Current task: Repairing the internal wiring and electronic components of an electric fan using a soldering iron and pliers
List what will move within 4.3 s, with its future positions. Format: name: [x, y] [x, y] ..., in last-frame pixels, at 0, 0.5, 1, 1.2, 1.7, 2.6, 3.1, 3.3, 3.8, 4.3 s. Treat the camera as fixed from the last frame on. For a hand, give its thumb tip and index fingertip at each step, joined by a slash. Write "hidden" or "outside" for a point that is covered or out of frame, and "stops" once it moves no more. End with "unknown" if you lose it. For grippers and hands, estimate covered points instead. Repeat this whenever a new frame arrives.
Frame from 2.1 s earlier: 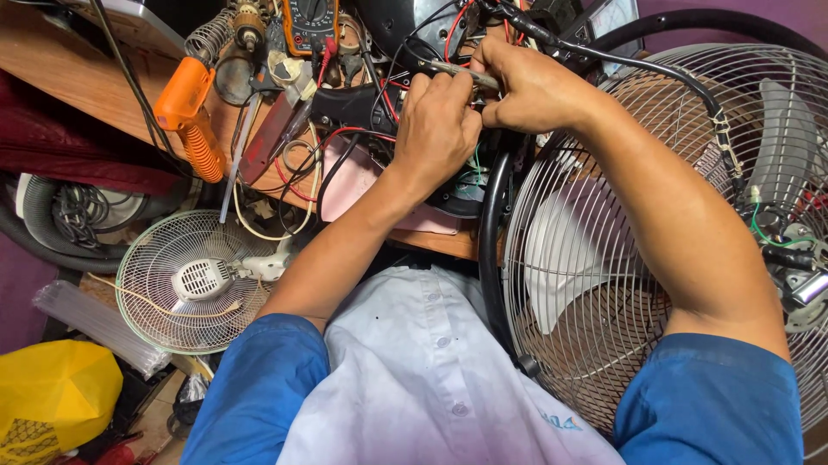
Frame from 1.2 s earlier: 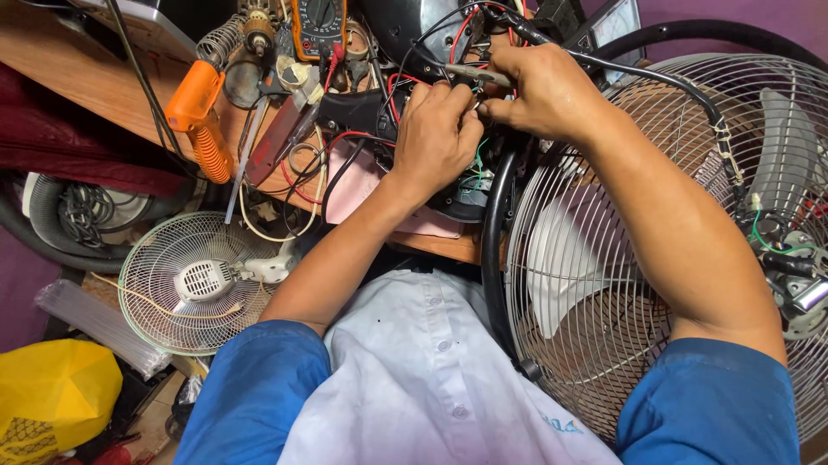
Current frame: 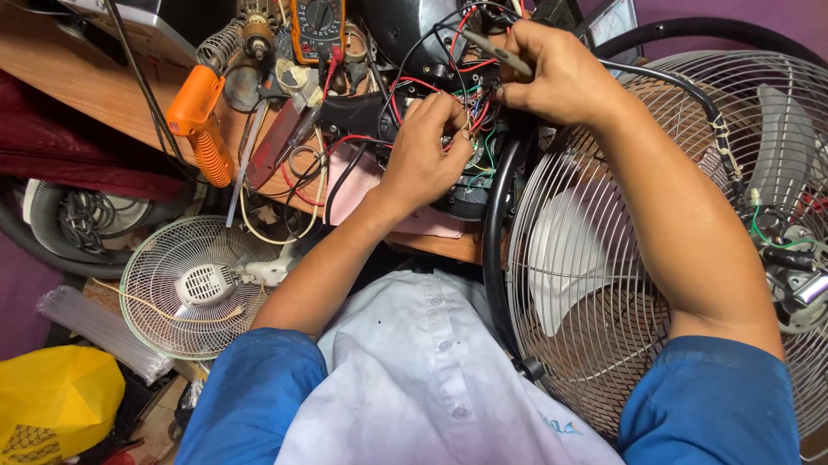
gray pen-style soldering iron: [497, 53] [504, 48] [504, 39] [509, 38] [501, 45] stops
left hand: [458, 136]/[457, 131] [464, 102]/[472, 93] [449, 104]/[474, 97] [446, 104]/[472, 95] [494, 95]/[483, 93] [471, 121]/[462, 64] [469, 156]/[462, 145] [464, 166]/[459, 153] [462, 180]/[465, 162] [468, 160]/[478, 128]
right hand: [505, 98]/[517, 70] [502, 88]/[488, 64] [506, 72]/[506, 72] [506, 69]/[508, 69] [501, 78]/[501, 77] [517, 78]/[500, 70] stops

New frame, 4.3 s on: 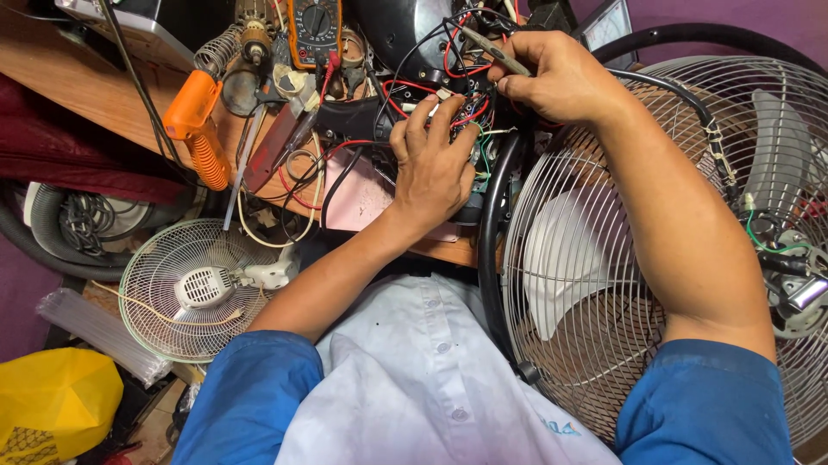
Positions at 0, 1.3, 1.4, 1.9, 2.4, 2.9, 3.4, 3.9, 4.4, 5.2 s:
gray pen-style soldering iron: [494, 50] [494, 55] [494, 56] [495, 55] [485, 98] [474, 102] [463, 110] [463, 104] [490, 63] [496, 49]
bunch of thin colored fan wires: [475, 112] [468, 125] [468, 125] [470, 126] [464, 131] [463, 135] [468, 137] [467, 135] [456, 122] [458, 124]
left hand: [463, 165]/[472, 134] [441, 161]/[436, 161] [446, 156]/[432, 167] [450, 148]/[450, 137] [453, 149]/[455, 136] [462, 159]/[457, 156] [461, 138]/[456, 141] [457, 154]/[462, 131] [396, 160]/[413, 116] [412, 157]/[412, 150]
right hand: [508, 85]/[494, 78] [505, 89]/[492, 78] [506, 89]/[492, 79] [506, 88]/[487, 73] [482, 149]/[478, 127] [483, 134]/[475, 118] [475, 145]/[476, 129] [468, 156]/[480, 128] [479, 112]/[489, 96] [484, 81]/[494, 69]

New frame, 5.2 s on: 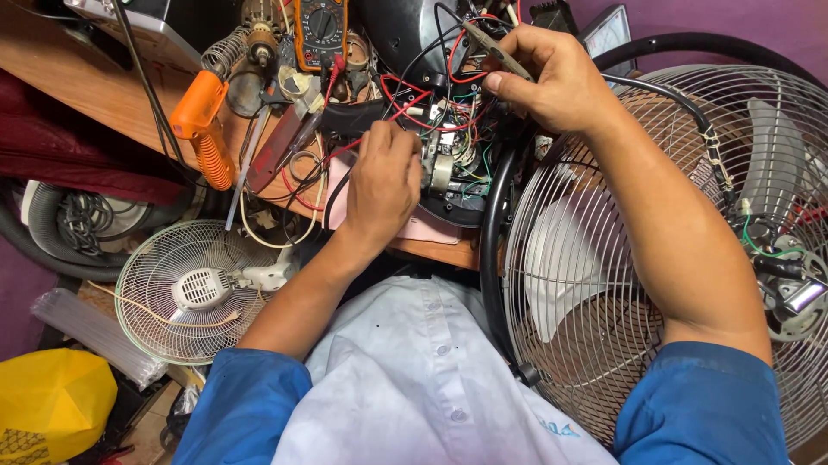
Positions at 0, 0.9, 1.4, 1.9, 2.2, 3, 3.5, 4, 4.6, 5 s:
gray pen-style soldering iron: [497, 52] [488, 48] [502, 43] [516, 42] [508, 63] [504, 68] [507, 72] [499, 89] [481, 90] [472, 96]
bunch of thin colored fan wires: [459, 124] [469, 123] [469, 123] [469, 123] [469, 123] [471, 119] [477, 107] [473, 106] [474, 104] [471, 111]
left hand: [413, 156]/[413, 149] [314, 89]/[322, 73] [314, 129]/[308, 124] [316, 160]/[320, 147] [357, 161]/[360, 148] [487, 157]/[487, 139] [490, 137]/[476, 142] [485, 133]/[476, 137] [472, 119]/[474, 122] [468, 121]/[469, 120]
right hand: [485, 82]/[495, 71] [493, 67]/[491, 53] [510, 66]/[508, 50] [529, 66]/[528, 57] [519, 85]/[515, 79] [506, 104]/[504, 97] [495, 120]/[505, 108] [499, 116]/[512, 122] [485, 116]/[491, 114] [480, 121]/[486, 117]

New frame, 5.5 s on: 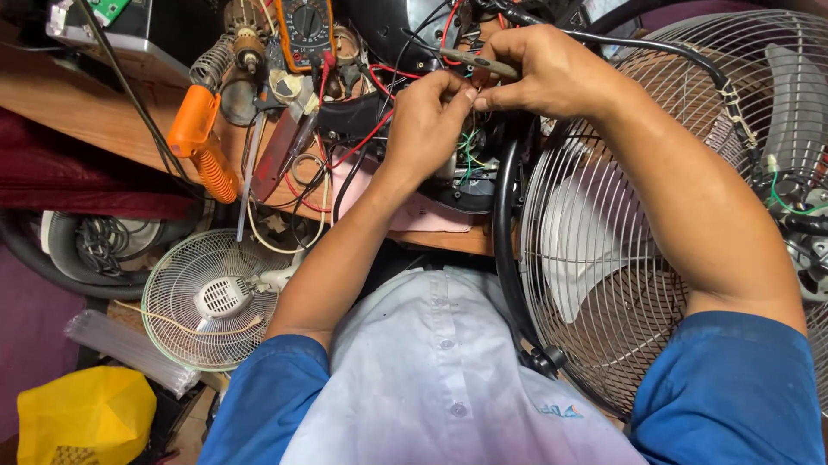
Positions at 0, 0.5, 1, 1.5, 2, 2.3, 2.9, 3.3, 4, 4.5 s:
gray pen-style soldering iron: [480, 62] [465, 65] [464, 75] [477, 65] [493, 53] outside [507, 18] [519, 27] [506, 44] [499, 51]
bunch of thin colored fan wires: [474, 103] [477, 90] [478, 99] [474, 92] [491, 90] [493, 97] [476, 104] [488, 98] [477, 94] [474, 93]
left hand: [471, 90]/[471, 102] [466, 88]/[457, 98] [468, 104]/[461, 113] [462, 89]/[462, 80] [486, 99]/[478, 92] [478, 99]/[482, 94] [495, 144]/[497, 136] [486, 110]/[481, 106] [466, 106]/[471, 102] [475, 105]/[476, 98]
right hand: [474, 107]/[488, 88] [472, 101]/[492, 87] [485, 99]/[498, 94] [481, 91]/[491, 86] [490, 80]/[494, 81] outside [498, 21]/[479, 3] [492, 36]/[489, 31] [496, 67]/[484, 50] [478, 83]/[476, 58]

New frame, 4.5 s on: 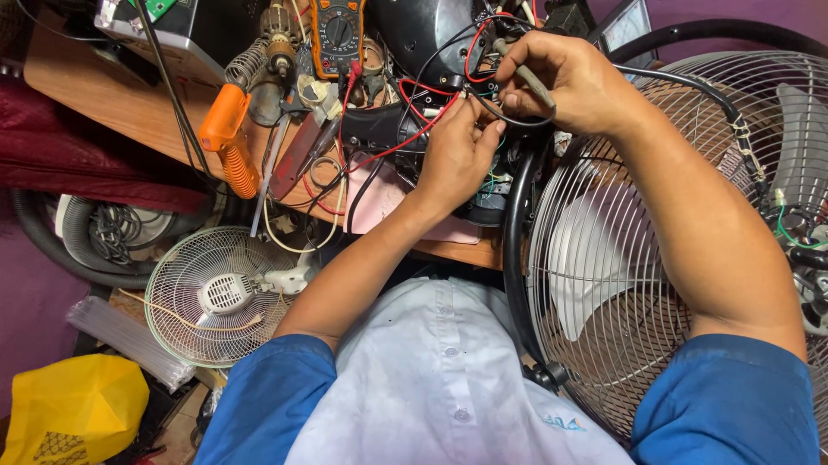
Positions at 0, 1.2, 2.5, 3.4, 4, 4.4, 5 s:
gray pen-style soldering iron: [525, 75] [428, 55] stops
left hand: [498, 124]/[499, 117] [493, 131]/[495, 107] [504, 115]/[500, 114] [457, 225]/[463, 217] [361, 190]/[373, 172] [328, 192]/[334, 190] [334, 184]/[336, 176]
right hand: [503, 103]/[503, 79] [535, 110]/[523, 82] [522, 108]/[513, 99] [520, 93]/[527, 97] [540, 93]/[539, 89] [532, 97]/[531, 92] [531, 101]/[529, 95]

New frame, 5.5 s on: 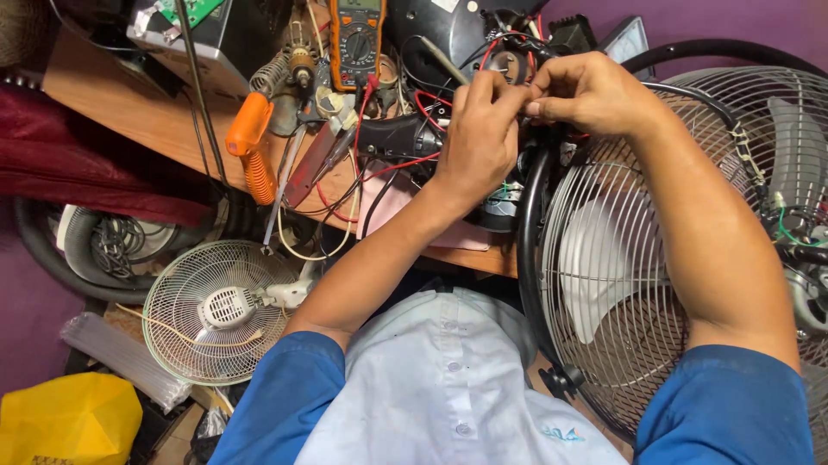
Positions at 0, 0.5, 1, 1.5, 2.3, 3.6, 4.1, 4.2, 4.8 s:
roll of black electrical tape: [506, 66] [499, 79] [492, 81] [493, 77] [506, 77] [531, 85] [535, 86] [530, 85] [520, 89]
bunch of thin colored fan wires: [528, 106] [528, 107] [526, 111] [522, 108] [527, 127] [527, 127] [532, 119] [527, 116] [509, 118]
left hand: [508, 114]/[531, 95] [520, 115]/[513, 112] [513, 114]/[509, 113] [512, 113]/[511, 105] [485, 93]/[473, 81] [517, 100]/[504, 74] [518, 95]/[525, 83] [514, 92]/[519, 84] [494, 91]/[500, 82]
right hand: [528, 111]/[532, 105] [521, 96]/[526, 104] [527, 102]/[528, 92] [518, 103]/[518, 103] [533, 90]/[517, 65] [530, 119]/[539, 50] [526, 114]/[526, 68] [525, 112]/[524, 65] [530, 103]/[527, 103]

